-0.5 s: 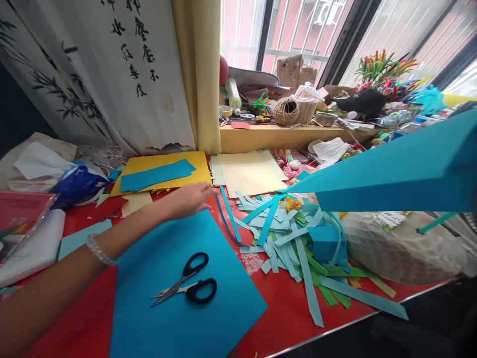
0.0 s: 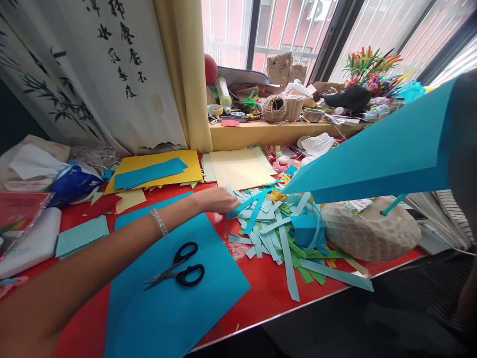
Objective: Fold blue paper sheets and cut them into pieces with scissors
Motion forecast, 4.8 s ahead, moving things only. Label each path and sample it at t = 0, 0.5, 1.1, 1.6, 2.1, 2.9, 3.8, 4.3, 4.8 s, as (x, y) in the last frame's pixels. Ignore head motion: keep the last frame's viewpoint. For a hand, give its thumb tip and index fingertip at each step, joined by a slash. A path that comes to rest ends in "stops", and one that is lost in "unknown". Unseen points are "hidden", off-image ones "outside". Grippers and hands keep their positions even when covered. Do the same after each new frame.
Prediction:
creased blue paper sheet: hidden (284, 118) (144, 249) (173, 269) (190, 238) (193, 235) stops
black-handled scissors: (175, 271) (175, 271) (121, 280) (31, 307) (52, 296) (52, 296) (52, 296) hidden hidden
thin blue paper offcuts: (237, 208) (269, 201) stops
left hand: (233, 202)/(231, 207) (215, 226)/(210, 219) (140, 248)/(131, 261) (112, 282)/(97, 264) (194, 270)/(196, 247) (193, 278)/(202, 267) (196, 275)/(203, 268) (199, 276)/(203, 269) (197, 284)/(205, 272)

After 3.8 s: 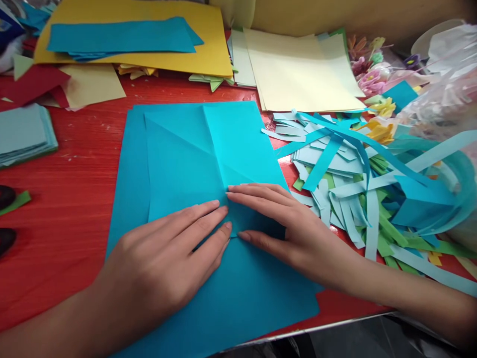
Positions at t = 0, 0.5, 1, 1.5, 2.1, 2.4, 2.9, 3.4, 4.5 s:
creased blue paper sheet: (212, 171) (213, 171) (214, 170) (216, 171) (216, 170) (218, 168) (219, 172) (219, 176) (219, 210)
left hand: (221, 244)/(230, 232) (226, 248)/(231, 235) (221, 257)/(232, 236) (220, 230)/(227, 188) (217, 228)/(224, 176) (218, 227)/(227, 177) (214, 222)/(221, 179) (216, 223)/(226, 175) (221, 228)/(224, 175)
right hand: (244, 229)/(222, 199) (247, 227)/(224, 196) (248, 226)/(223, 196) (252, 214)/(230, 179) (237, 220)/(230, 172) (237, 221)/(229, 174) (245, 214)/(234, 176) (235, 223)/(225, 176) (238, 222)/(225, 179)

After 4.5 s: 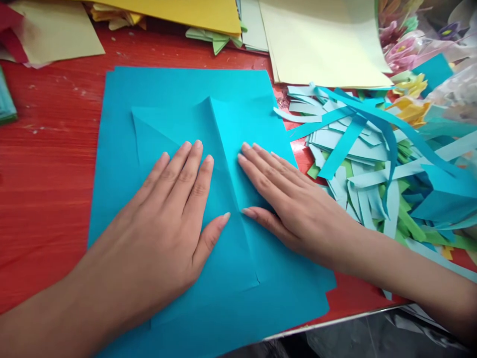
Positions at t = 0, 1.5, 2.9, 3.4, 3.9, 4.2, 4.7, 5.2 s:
creased blue paper sheet: (222, 199) (227, 202) (225, 219) (225, 222) (226, 241) (227, 242) (237, 263) (240, 266)
left hand: (224, 219)/(229, 157) (215, 214)/(225, 161) (213, 207)/(228, 146) (215, 213)/(224, 154) (216, 208)/(229, 147) (217, 217)/(227, 160) (216, 216)/(228, 162) (221, 226)/(233, 164)
right hand: (245, 213)/(230, 162) (247, 216)/(232, 165) (244, 213)/(229, 149) (236, 221)/(229, 164) (241, 214)/(234, 156) (238, 235)/(229, 164) (245, 225)/(230, 157) (247, 221)/(226, 165)

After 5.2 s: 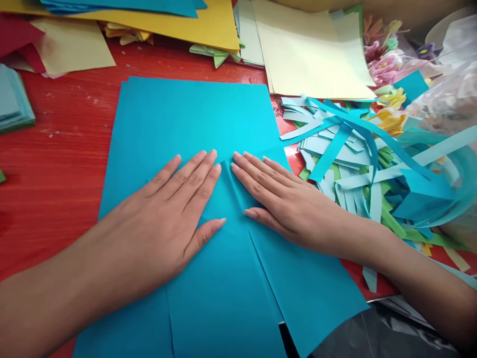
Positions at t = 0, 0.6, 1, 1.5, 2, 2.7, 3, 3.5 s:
creased blue paper sheet: (238, 259) (236, 260) (235, 256) (236, 260) (231, 259) (196, 288) (177, 272) (174, 308)
blue paper half-sheet piece: hidden hidden hidden hidden hidden (305, 275) (304, 272) (301, 284)
left hand: (222, 222)/(232, 166) (222, 225)/(232, 169) (220, 236)/(229, 182) (221, 239)/(240, 194) (216, 245)/(243, 204) (200, 246)/(230, 216) (198, 216)/(194, 172) (173, 199)/(164, 179)
right hand: (245, 218)/(226, 167) (242, 223)/(225, 173) (243, 225)/(223, 176) (245, 229)/(227, 172) (245, 232)/(226, 177) (249, 233)/(230, 180) (245, 229)/(231, 178) (357, 349)/(350, 346)

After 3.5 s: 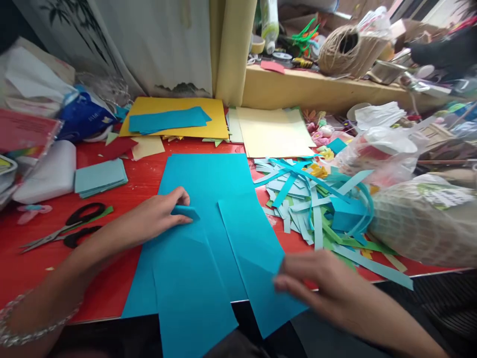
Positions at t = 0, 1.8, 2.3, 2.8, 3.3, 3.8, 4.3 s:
stack of blue paper rectangles: (169, 120) (169, 125) (169, 123) (205, 141) (212, 161) (216, 158) (216, 160)
left hand: (194, 218)/(188, 209) (172, 112)/(165, 104) (175, 111)/(168, 101) (191, 130)/(198, 127) (180, 157)/(168, 131) (182, 158)/(165, 127) (178, 155)/(179, 143)

